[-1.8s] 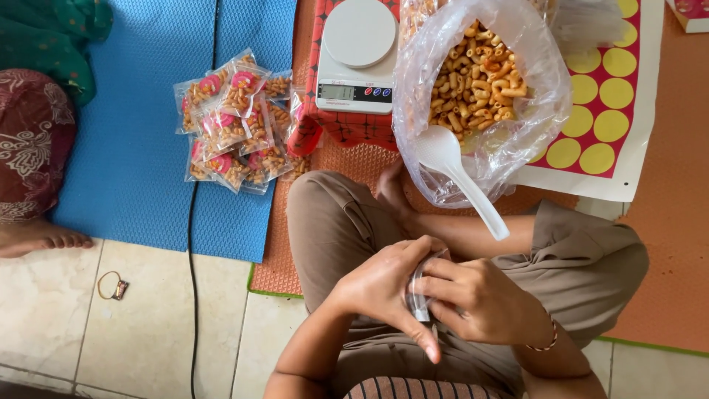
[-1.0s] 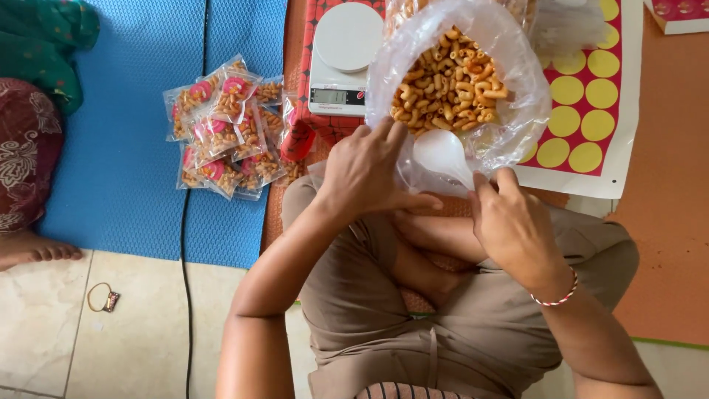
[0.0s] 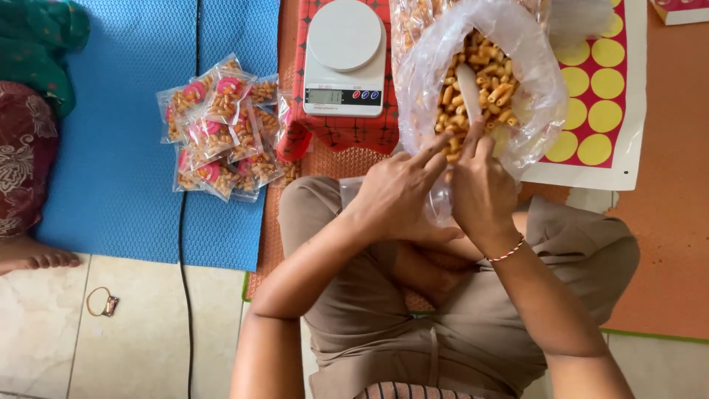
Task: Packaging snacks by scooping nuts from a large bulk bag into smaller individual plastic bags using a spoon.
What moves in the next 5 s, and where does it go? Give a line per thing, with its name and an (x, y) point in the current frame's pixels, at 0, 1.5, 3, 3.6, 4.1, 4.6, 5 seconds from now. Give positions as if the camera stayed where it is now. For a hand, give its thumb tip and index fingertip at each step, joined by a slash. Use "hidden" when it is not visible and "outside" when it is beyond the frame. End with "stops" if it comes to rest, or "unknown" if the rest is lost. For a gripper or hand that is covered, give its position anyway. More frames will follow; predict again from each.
white plastic spoon: (472, 105) (440, 116) (452, 181) (473, 183) (484, 186) (516, 175) (515, 170)
small clear plastic zip bag: (382, 194) (374, 183) (389, 200) (396, 195) (403, 191) (422, 183) (441, 173)
left hand: (462, 233)/(434, 164) (440, 213)/(407, 154) (428, 239)/(403, 167) (440, 205)/(399, 165) (431, 201)/(402, 164) (453, 193)/(425, 153) (475, 182)/(442, 143)
right hand: (472, 159)/(485, 116) (462, 164)/(450, 120) (459, 208)/(463, 182) (487, 214)/(490, 191) (509, 216)/(509, 189) (568, 197)/(554, 163) (561, 184)/(548, 162)

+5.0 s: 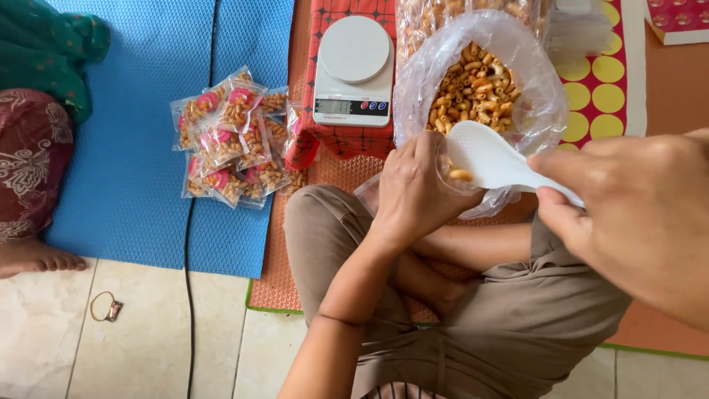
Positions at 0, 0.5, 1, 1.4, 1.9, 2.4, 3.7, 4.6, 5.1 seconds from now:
white plastic spoon: (514, 168) (497, 191) (481, 188) (459, 184) (487, 187) (486, 181) (468, 220) (482, 183) (487, 184)
small clear plastic zip bag: (441, 175) (385, 185) (428, 167) (408, 174) (407, 169) (428, 169) (401, 216) (422, 192) (412, 182)
left hand: (474, 184)/(442, 145) (421, 190)/(387, 158) (466, 194)/(437, 139) (443, 197)/(420, 147) (433, 179)/(411, 145) (453, 179)/(421, 141) (444, 222)/(418, 188) (439, 208)/(418, 165) (431, 196)/(412, 149)
right hand: (558, 184)/(545, 163) (541, 227)/(531, 192) (509, 233)/(511, 204) (472, 217)/(474, 197) (506, 225)/(514, 200) (533, 230)/(532, 210) (433, 250)/(435, 275) (492, 209)/(499, 192) (500, 216)/(512, 196)

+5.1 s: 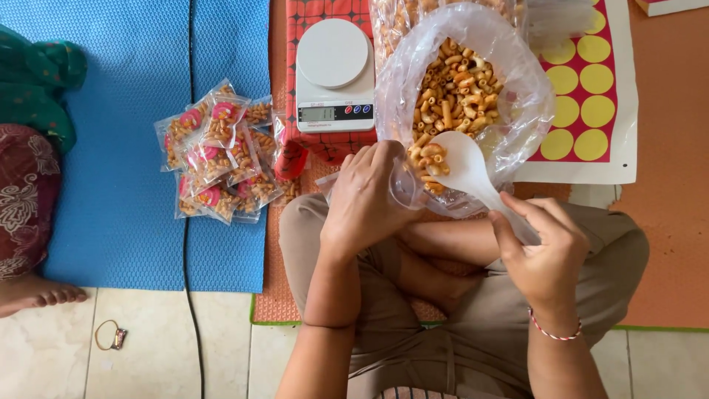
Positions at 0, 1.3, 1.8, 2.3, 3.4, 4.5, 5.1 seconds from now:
white plastic spoon: (479, 183) (475, 181) (472, 171) (465, 187) (484, 191) (458, 194) (468, 183)
small clear plastic zip bag: (402, 186) (421, 176) (374, 165) (380, 168) (421, 182) (377, 170) (399, 190)
left hand: (423, 199)/(400, 153) (445, 182)/(409, 154) (406, 164)/(367, 140) (418, 175)/(374, 144) (446, 186)/(410, 153) (417, 180)/(371, 144) (418, 208)/(396, 172)
right hand: (494, 215)/(504, 193) (521, 222)/(521, 211) (494, 203)/(495, 183) (477, 213)/(483, 197) (518, 234)/(523, 222) (472, 216)/(475, 203) (478, 211)/(489, 189)

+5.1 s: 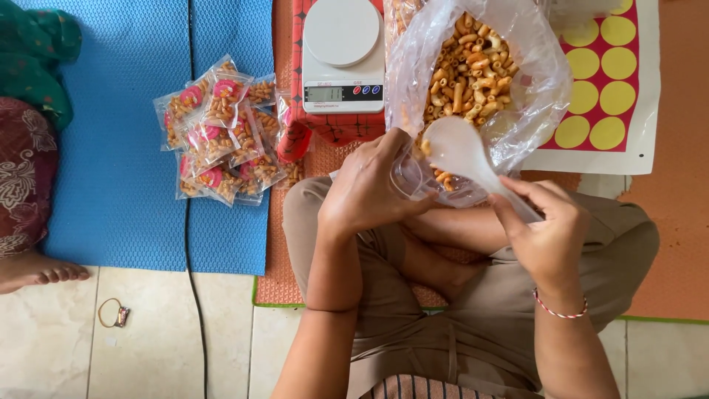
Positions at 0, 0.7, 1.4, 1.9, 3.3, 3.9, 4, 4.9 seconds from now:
white plastic spoon: (481, 170) (481, 119) (488, 149) (474, 155) (525, 151) (517, 157) (470, 173) (542, 169)
small clear plastic zip bag: (408, 176) (413, 181) (410, 177) (410, 175) (416, 166) (399, 199) (380, 212) (403, 182)
left hand: (428, 195)/(405, 157) (434, 205)/(412, 158) (433, 191)/(407, 152) (434, 195)/(407, 152) (454, 187)/(413, 148) (450, 232)/(412, 165) (417, 245)/(382, 176) (437, 184)/(410, 152)
right hand: (490, 200)/(503, 176) (491, 146)/(499, 128) (499, 183)/(511, 161) (482, 188)/(493, 169) (561, 199)/(572, 170) (485, 201)/(469, 198) (461, 209)/(444, 207) (566, 235)/(571, 188)

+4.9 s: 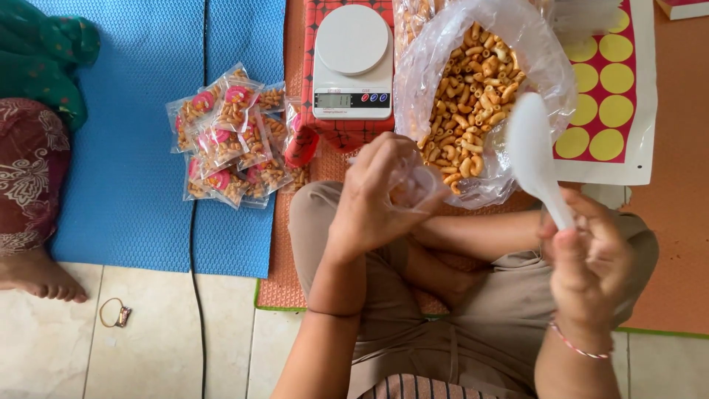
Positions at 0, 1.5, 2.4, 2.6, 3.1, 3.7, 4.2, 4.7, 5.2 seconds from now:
white plastic spoon: (541, 175) (489, 177) (518, 164) (527, 162) (492, 149) (474, 178) (532, 178) (522, 180) (524, 181)
small clear plastic zip bag: (409, 186) (393, 168) (445, 168) (448, 167) (379, 156) (384, 155) (431, 166) (454, 162) (425, 156)
left hand: (441, 188)/(416, 157) (424, 187)/(393, 135) (471, 180)/(428, 137) (482, 181)/(430, 140) (420, 162)/(376, 126) (424, 161)/(381, 124) (462, 181)/(420, 135) (475, 174)/(437, 126) (452, 164)/(412, 138)
right hand: (564, 238)/(568, 194) (502, 208)/(513, 185) (563, 197)/(558, 164) (578, 205)/(573, 174) (516, 171)/(513, 152) (491, 207)/(500, 187) (554, 220)/(571, 194) (559, 226)/(563, 208) (569, 226)/(566, 204)

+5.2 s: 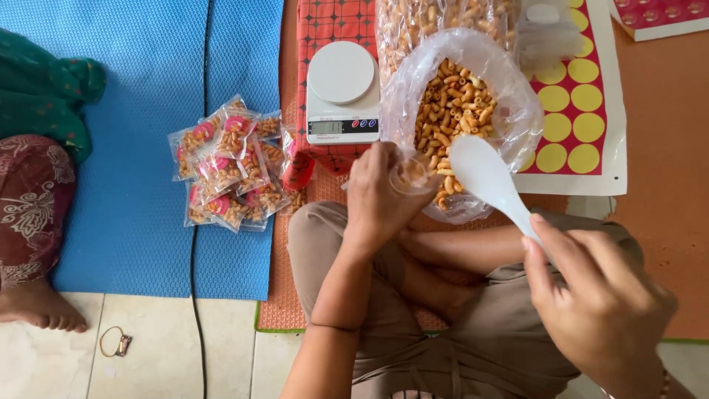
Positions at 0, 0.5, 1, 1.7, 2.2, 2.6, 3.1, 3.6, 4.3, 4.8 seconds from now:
white plastic spoon: (501, 193) (460, 196) (501, 190) (508, 193) (456, 190) (455, 190) (468, 199) (458, 199) (452, 194) (449, 199)
small clear plastic zip bag: (410, 173) (377, 168) (404, 178) (406, 175) (388, 170) (392, 170) (400, 175) (397, 176) stops
left hand: (436, 179)/(397, 156) (420, 174)/(376, 144) (436, 192)/(395, 152) (434, 184)/(390, 139) (426, 182)/(385, 129) (429, 180)/(383, 135) (431, 188)/(389, 140) (430, 191)/(387, 141) (426, 191)/(384, 140) (422, 191)/(380, 143)
right hand: (545, 234)/(540, 214) (471, 219)/(476, 205) (527, 222)/(538, 199) (541, 233)/(539, 215) (472, 214)/(476, 199) (468, 216)/(473, 201) (490, 231)/(497, 211) (475, 228)/(481, 210) (470, 225)/(473, 206) (467, 226)/(473, 209)

